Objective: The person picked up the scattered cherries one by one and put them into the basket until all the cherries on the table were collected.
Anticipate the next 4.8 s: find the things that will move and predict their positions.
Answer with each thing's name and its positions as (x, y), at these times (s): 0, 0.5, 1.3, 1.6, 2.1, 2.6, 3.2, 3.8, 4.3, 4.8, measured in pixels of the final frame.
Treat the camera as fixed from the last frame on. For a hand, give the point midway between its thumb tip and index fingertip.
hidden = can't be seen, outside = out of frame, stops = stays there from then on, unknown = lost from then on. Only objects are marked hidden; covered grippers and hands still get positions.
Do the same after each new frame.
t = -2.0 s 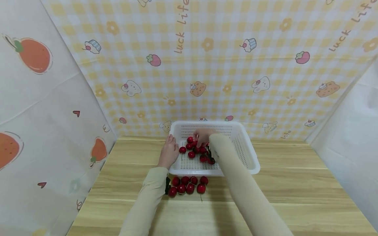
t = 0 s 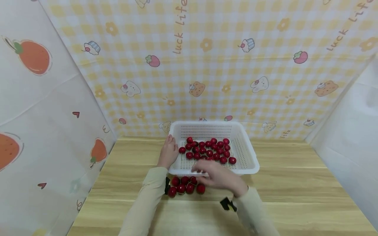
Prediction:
red cherry: (201, 189) (201, 192) (200, 195) (203, 196) (203, 178) (193, 145) (187, 148) (186, 152) (188, 161) (188, 161)
right hand: (191, 177) (191, 199) (197, 201) (198, 201) (197, 184) (188, 151) (186, 152) (183, 155) (182, 154) (196, 196)

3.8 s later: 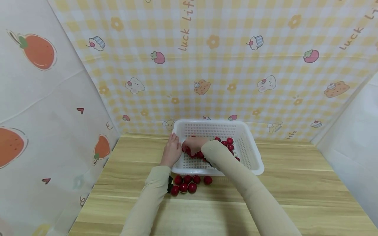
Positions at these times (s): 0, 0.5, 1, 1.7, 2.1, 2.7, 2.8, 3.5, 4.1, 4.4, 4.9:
red cherry: (189, 151) (191, 160) stops
red cherry: (208, 180) (208, 180) (209, 184) (210, 189) (211, 193) (213, 185) (216, 176) (210, 138) (200, 147) (199, 153) (199, 157)
right hand: (187, 153) (185, 153) (200, 196) (205, 193) (207, 197) (209, 190) (210, 182) (207, 145) (200, 151) (198, 158) (198, 158)

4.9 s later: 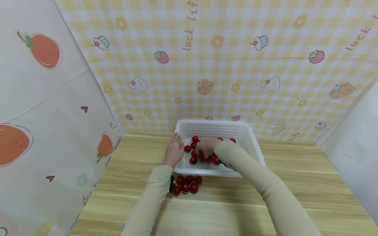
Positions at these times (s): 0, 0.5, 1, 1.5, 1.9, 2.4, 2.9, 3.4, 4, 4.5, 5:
red cherry: (201, 157) (206, 167) stops
red cherry: (194, 188) (194, 188) (194, 188) (194, 189) (199, 198) (204, 203) (217, 189) (212, 157) (195, 144) (190, 145) (188, 146)
right hand: (200, 158) (197, 159) (193, 198) (192, 197) (194, 204) (199, 208) (210, 195) (206, 163) (192, 151) (189, 151) (186, 152)

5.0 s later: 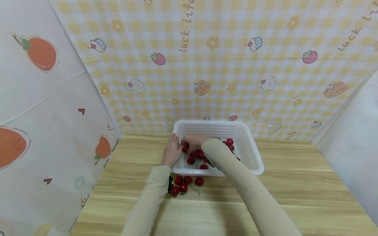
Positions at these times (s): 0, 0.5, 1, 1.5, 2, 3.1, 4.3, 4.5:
red cherry: (185, 146) (185, 161) stops
red cherry: (199, 181) (199, 181) (199, 181) (199, 181) (202, 188) (208, 159) (207, 150) (207, 148)
right hand: (184, 152) (182, 149) (190, 178) (197, 195) (198, 194) (204, 166) unknown

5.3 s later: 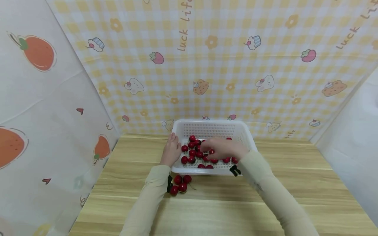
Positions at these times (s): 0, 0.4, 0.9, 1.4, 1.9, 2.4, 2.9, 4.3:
red cherry: (182, 187) (182, 187) (183, 188) (183, 189) (188, 193) (194, 200) (211, 173) (218, 153)
right hand: (202, 159) (187, 190) (181, 198) (181, 196) (186, 197) (191, 205) (207, 179) (215, 156)

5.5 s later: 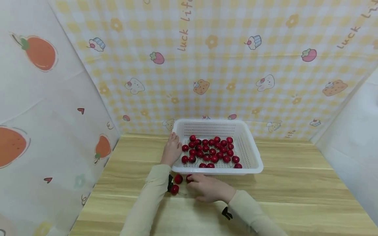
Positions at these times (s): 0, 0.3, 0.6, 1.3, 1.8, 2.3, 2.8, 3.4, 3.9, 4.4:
red cherry: (190, 178) (190, 178) (193, 179) (199, 191) (208, 184) (220, 150) (220, 148) (218, 152) (223, 163) (226, 166)
right hand: (190, 194) (188, 191) (189, 191) (195, 195) (204, 190) (215, 156) (218, 152) (217, 156) (218, 156) (212, 156)

